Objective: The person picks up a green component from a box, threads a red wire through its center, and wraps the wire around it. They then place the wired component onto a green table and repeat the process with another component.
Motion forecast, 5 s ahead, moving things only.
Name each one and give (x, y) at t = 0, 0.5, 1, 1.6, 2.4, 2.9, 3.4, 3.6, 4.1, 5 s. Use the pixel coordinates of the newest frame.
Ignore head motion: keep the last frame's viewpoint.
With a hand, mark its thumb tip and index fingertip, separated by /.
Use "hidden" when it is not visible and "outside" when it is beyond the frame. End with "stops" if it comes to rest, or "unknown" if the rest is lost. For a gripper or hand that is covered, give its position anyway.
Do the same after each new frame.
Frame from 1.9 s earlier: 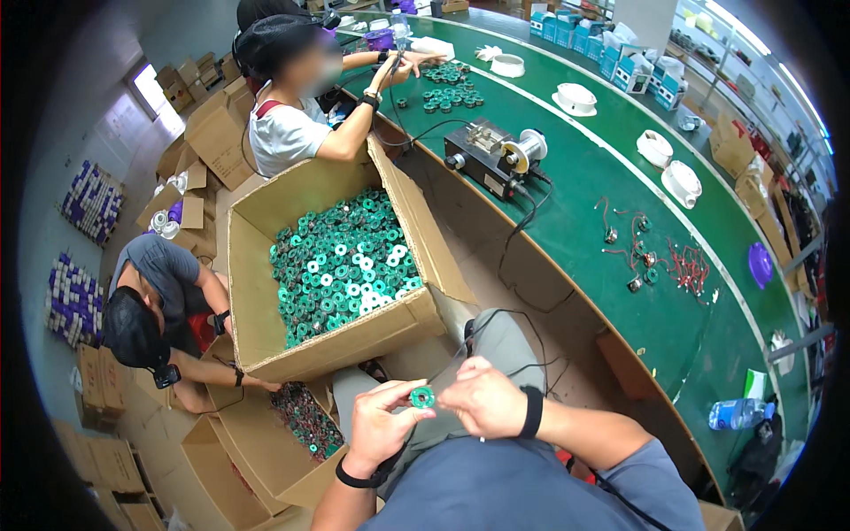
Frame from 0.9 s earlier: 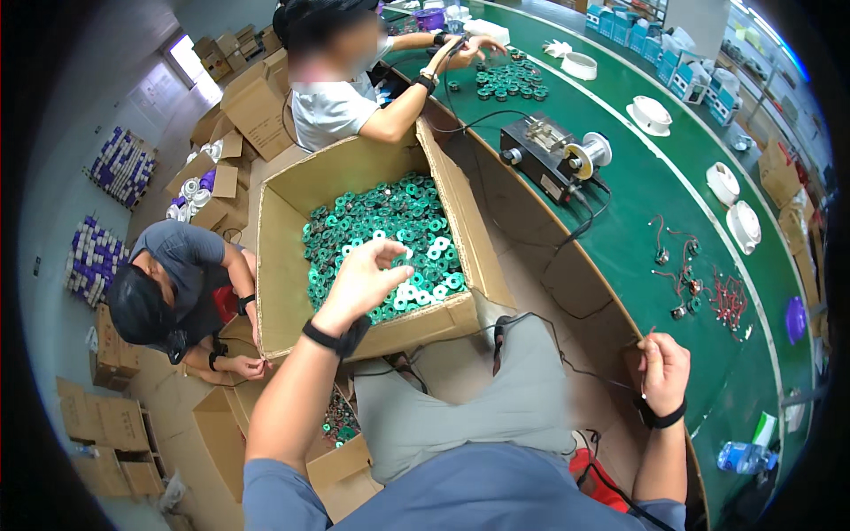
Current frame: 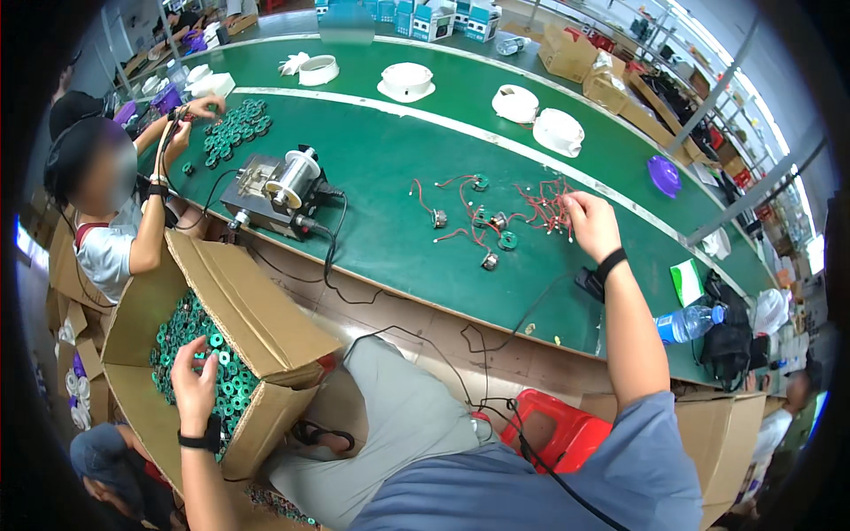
green ring-shaped motor component: (507, 240) (496, 224) (434, 346) (348, 490) (334, 487) (328, 494) (316, 492) (315, 495) (320, 494) (319, 502)
red wire with white connector: hidden hidden (359, 399) (352, 436) (345, 471) (342, 480) (332, 476) (332, 481) (333, 475) (332, 482)
left hand: (212, 362)/(203, 341) (272, 458)/(263, 444) (349, 464)/(339, 435) (338, 478)/(357, 472) (354, 494)/(331, 472) (347, 497)/(325, 478) (333, 491)/(313, 473) (334, 493)/(315, 475) (337, 490)/(319, 472) (339, 497)/(318, 480)
right hand: (564, 202)/(564, 199) (499, 245)/(497, 211) (385, 420)/(369, 398) (359, 490)/(342, 477) (355, 472)/(351, 471) (351, 478)/(350, 479) (340, 474)/(345, 477) (343, 481)/(348, 485) (339, 475)/(338, 475) (340, 483)/(346, 488)

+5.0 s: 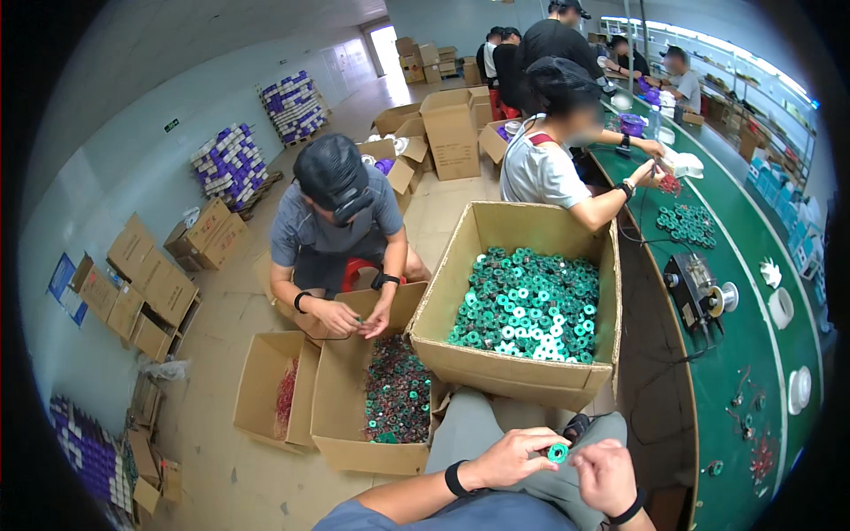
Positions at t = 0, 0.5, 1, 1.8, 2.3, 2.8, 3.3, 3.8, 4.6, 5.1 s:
green ring-shaped motor component: (558, 453) (553, 457) (539, 462) (537, 460) (539, 462) (536, 459) (531, 452) (535, 459) stops
red wire with white connector: (574, 454) (565, 461) (556, 469) (555, 464) (558, 463) (554, 463) (552, 457) (546, 471) (555, 464) (545, 473)
left hand: (556, 465)/(567, 444) (552, 470)/(563, 447) (542, 475)/(553, 451) (540, 475)/(548, 449) (540, 476)/(549, 451) (538, 475)/(546, 449) (536, 469)/(544, 442) (536, 471)/(544, 446) stops
right hand: (579, 459)/(574, 466) (571, 481)/(567, 481) (566, 482)/(559, 483) (563, 471)/(566, 470) (566, 475)/(561, 474) (569, 472)/(563, 472) (564, 471)/(557, 473) (557, 476)/(556, 478) (556, 482)/(556, 481) (566, 475)/(560, 475)

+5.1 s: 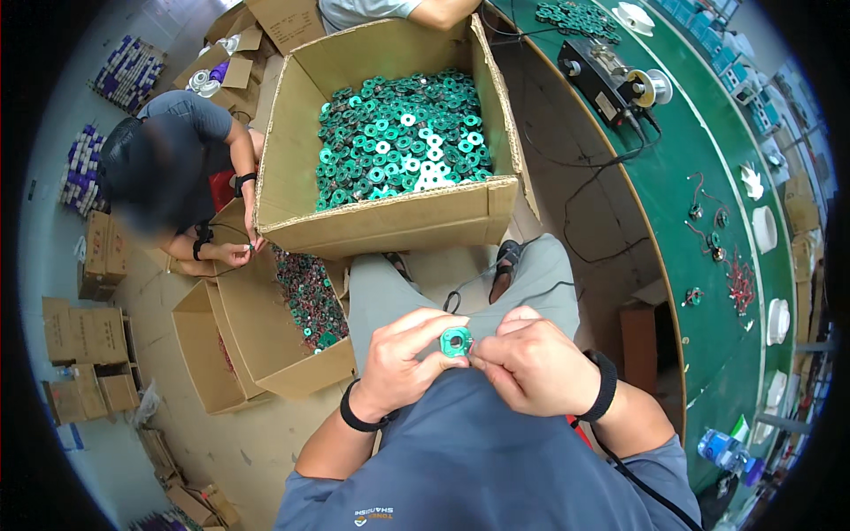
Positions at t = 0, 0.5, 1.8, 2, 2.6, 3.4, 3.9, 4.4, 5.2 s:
green ring-shaped motor component: (456, 341) (453, 342) (451, 362) (442, 370) (359, 391) (434, 377) (458, 377) (478, 336) (470, 342)
red wire with white connector: (471, 350) (481, 333) (478, 365) (473, 371) (420, 404) (468, 388) (482, 377) (517, 334) (493, 341)
left hand: (464, 358)/(460, 322) (464, 358)/(459, 322) (466, 377)/(462, 340) (462, 388)/(454, 351) (383, 405)/(363, 370) (444, 386)/(438, 357) (468, 386)/(463, 360) (486, 347)/(485, 317) (479, 353)/(477, 324)
right hand: (502, 347)/(493, 351) (504, 353)/(497, 356) (497, 374)/(504, 376) (494, 388)/(503, 389) (468, 361)/(448, 331) (484, 413)/(483, 404) (501, 377)/(511, 393) (529, 341)/(523, 332) (504, 346)/(500, 348)

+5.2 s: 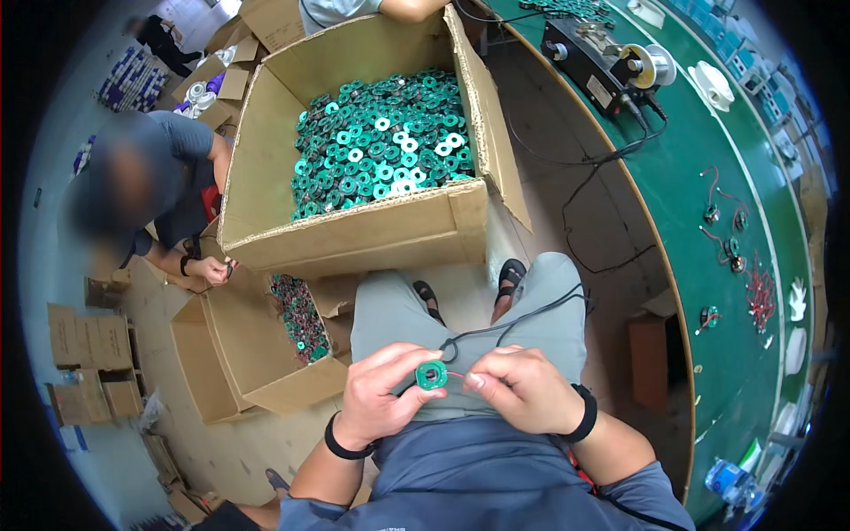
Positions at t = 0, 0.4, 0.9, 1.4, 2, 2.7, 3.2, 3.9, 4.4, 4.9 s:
green ring-shaped motor component: (432, 376) (425, 371) (419, 380) (418, 379) (414, 376) (430, 382) (438, 372) (434, 366) (418, 359) (440, 371)
red wire with white connector: (460, 376) (452, 373) (440, 389) (443, 371) (439, 377) hidden hidden hidden (444, 353) hidden
left hand: (444, 388)/(441, 356) (435, 387)/(430, 353) (430, 392)/(423, 359) (431, 391)/(426, 358) (426, 388)/(423, 356) (428, 390)/(430, 360) (440, 387)/(438, 354) (437, 383)/(433, 353) (422, 379)/(413, 341) (436, 385)/(431, 356)
right hand: (471, 383)/(467, 385) (469, 380)/(464, 378) (463, 391)/(453, 394) (466, 377)/(454, 379) (468, 385)/(459, 387) (467, 383)/(461, 387) (460, 380)/(462, 382) (459, 368)/(460, 367) (462, 355)/(460, 356) (464, 382)/(470, 383)

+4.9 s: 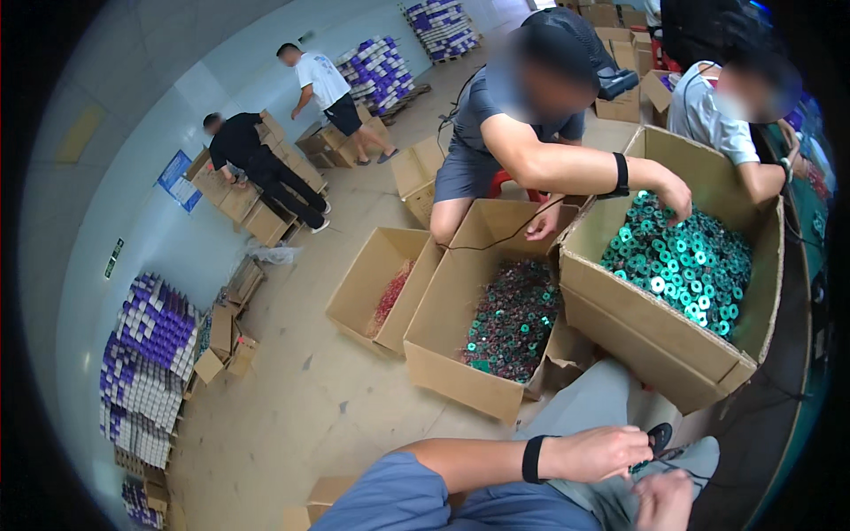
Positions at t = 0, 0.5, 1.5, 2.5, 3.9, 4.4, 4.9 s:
green ring-shaped motor component: (639, 466) (612, 460) (628, 470) (618, 470) (726, 271) hidden hidden
left hand: (624, 473)/(646, 452) (601, 471)/(626, 450) (610, 482)/(636, 457) (603, 482)/(628, 456) (726, 284)/(725, 270) (720, 274)/(722, 269) (720, 271)/(728, 262)
right hand: (644, 483)/(643, 487) (627, 486)/(623, 489) (630, 497)/(630, 499) (634, 488)/(628, 489) (642, 475)/(635, 475) (661, 480)/(652, 478) unknown

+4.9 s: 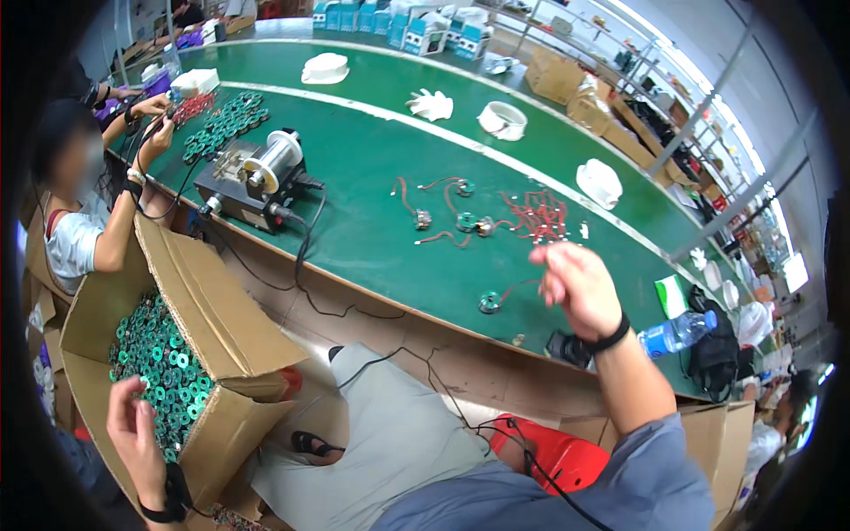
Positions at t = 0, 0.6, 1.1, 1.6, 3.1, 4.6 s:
red wire with white connector: (537, 276) (538, 203) hidden hidden hidden hidden
green motor component with red lead: (489, 303) (489, 303) (489, 303) (490, 307) (291, 507) (318, 512)
left hand: (141, 399)/(136, 380) (164, 414)/(160, 400) (160, 421)/(156, 406) (167, 446)/(156, 425) (296, 513)/(274, 479) (330, 522)/(309, 496)
right hand: (544, 252)/(527, 263) (544, 176)/(538, 181) (651, 235)/(622, 224) (481, 318)/(491, 287) (519, 332)/(458, 268) (342, 503)/(338, 500)

